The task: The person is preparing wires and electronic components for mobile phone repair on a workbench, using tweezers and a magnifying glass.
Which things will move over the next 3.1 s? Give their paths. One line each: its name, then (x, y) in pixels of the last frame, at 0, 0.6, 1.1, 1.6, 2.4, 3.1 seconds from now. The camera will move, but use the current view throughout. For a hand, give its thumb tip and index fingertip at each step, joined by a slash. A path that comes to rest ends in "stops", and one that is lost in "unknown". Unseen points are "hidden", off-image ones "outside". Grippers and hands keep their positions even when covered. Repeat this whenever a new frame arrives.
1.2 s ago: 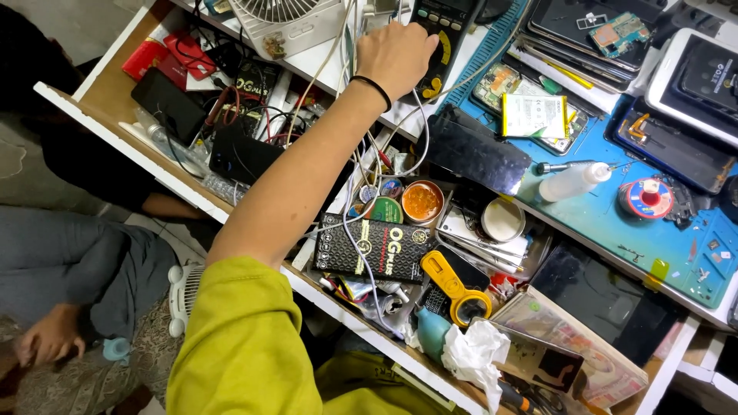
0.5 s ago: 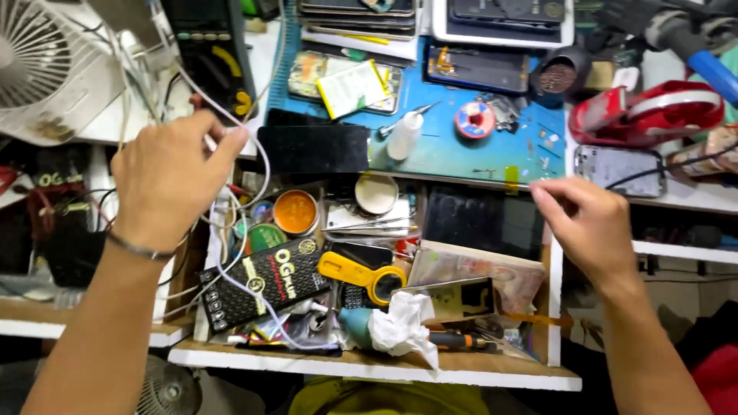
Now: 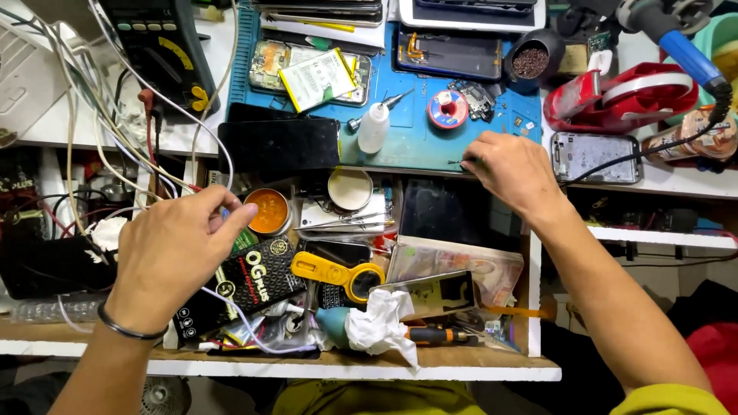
blue-handled soldering iron: (688, 58) (688, 58) (688, 58) (688, 58) (734, 62) (165, 387)
tiny wired electronic component: (459, 163) (458, 158) (462, 157) (484, 159) (593, 236) (498, 177)
left hand: (252, 212)/(232, 224) (419, 193)/(414, 191) (446, 157)/(447, 145) (453, 158)/(453, 152) (724, 35)/(719, 63) (195, 373)/(255, 315)
right hand: (465, 166)/(471, 162) (469, 164)/(468, 157) (469, 163)/(465, 155) (471, 161)/(467, 156) (607, 229)/(605, 228) (503, 178)/(501, 177)

